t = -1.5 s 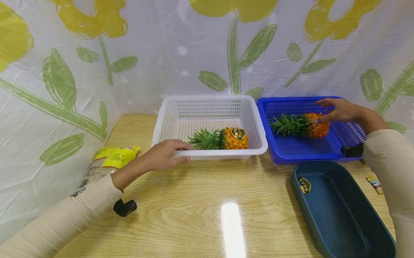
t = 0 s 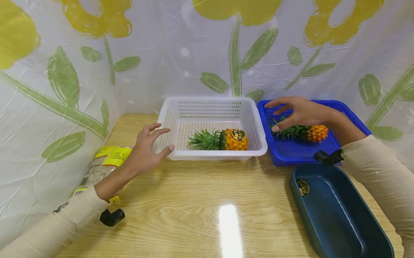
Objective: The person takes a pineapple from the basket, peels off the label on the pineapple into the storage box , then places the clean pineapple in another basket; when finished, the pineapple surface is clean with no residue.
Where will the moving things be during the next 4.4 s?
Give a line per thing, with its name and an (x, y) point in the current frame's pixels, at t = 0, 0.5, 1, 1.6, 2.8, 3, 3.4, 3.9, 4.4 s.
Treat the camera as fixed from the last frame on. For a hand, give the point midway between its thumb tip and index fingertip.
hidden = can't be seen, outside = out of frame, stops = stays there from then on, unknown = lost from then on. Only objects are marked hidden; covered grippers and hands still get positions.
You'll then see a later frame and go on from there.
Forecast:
round black and gold label: (238, 135) (238, 135) (238, 135) (238, 135) (238, 135) (238, 135) (238, 135) (235, 129) (235, 123)
right hand: (262, 118) (243, 122) (233, 125) (227, 128) (222, 136) (222, 137) (221, 136) (220, 133) (220, 129)

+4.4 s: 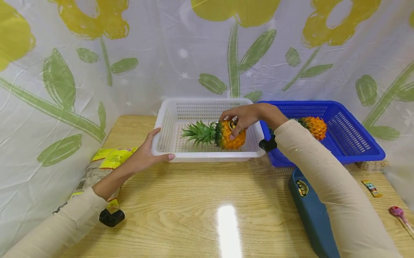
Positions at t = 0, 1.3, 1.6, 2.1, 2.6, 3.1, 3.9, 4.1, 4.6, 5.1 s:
pineapple with green crown: (219, 134) (223, 139) (223, 147) (226, 170) (228, 187) (225, 197) stops
round black and gold label: (234, 124) (246, 131) (248, 140) (253, 161) (254, 180) (248, 191) (243, 191) stops
left hand: (162, 140) (162, 141) (163, 140) (163, 140) (163, 140) (163, 140) (150, 134) (151, 137) (177, 157) (200, 179)
right hand: (219, 130) (227, 133) (228, 142) (231, 164) (232, 182) (229, 192) (226, 193) stops

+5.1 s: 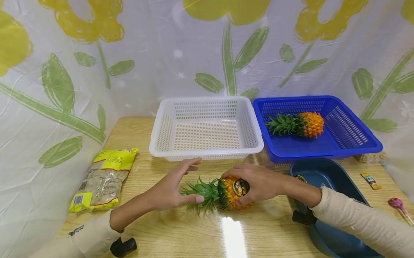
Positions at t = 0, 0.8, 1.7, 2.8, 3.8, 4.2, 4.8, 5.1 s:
round black and gold label: (241, 188) (241, 188) (241, 188) (240, 189) (241, 189) (240, 187) (247, 190) (250, 193)
left hand: (198, 176) (207, 193) stops
right hand: (223, 189) (222, 190) (225, 181) (237, 184) (239, 185) (241, 186) (246, 187) (249, 187)

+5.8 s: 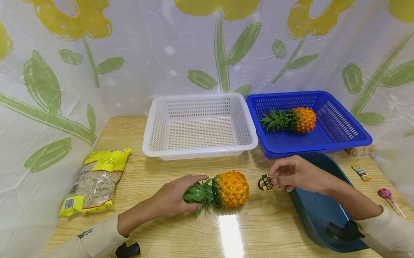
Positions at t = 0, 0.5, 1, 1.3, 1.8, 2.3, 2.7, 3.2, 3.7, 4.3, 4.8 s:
round black and gold label: (266, 183) (285, 181) (301, 183) (308, 187) (310, 193) stops
right hand: (265, 178) (281, 175) (296, 175) (300, 176) (303, 184) (304, 184) (304, 178) (289, 171) (262, 171) (235, 170) (216, 178)

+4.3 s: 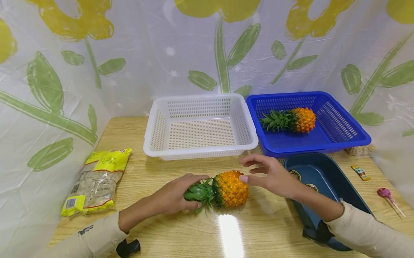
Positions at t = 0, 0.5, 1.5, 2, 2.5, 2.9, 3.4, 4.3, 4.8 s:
pineapple with green crown: (218, 190) (218, 190) (218, 190) (217, 190) (218, 190) (222, 189) (229, 184) (254, 157) (271, 138)
left hand: (201, 189) (200, 188) (201, 189) (202, 188) (202, 188) (201, 187) (195, 169) (188, 146) (191, 149)
right hand: (235, 169) (216, 177) (213, 189) (214, 190) (215, 190) (219, 188) (229, 183) (255, 155) (269, 138)

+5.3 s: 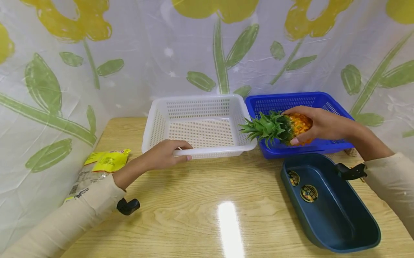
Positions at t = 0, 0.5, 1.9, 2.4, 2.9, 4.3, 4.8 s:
pineapple with green crown: (282, 128) (292, 124) (304, 127) (304, 129) (302, 131) (299, 133) (298, 135)
right hand: (280, 127) (288, 122) (301, 126) (300, 129) (298, 131) (293, 131) (294, 129)

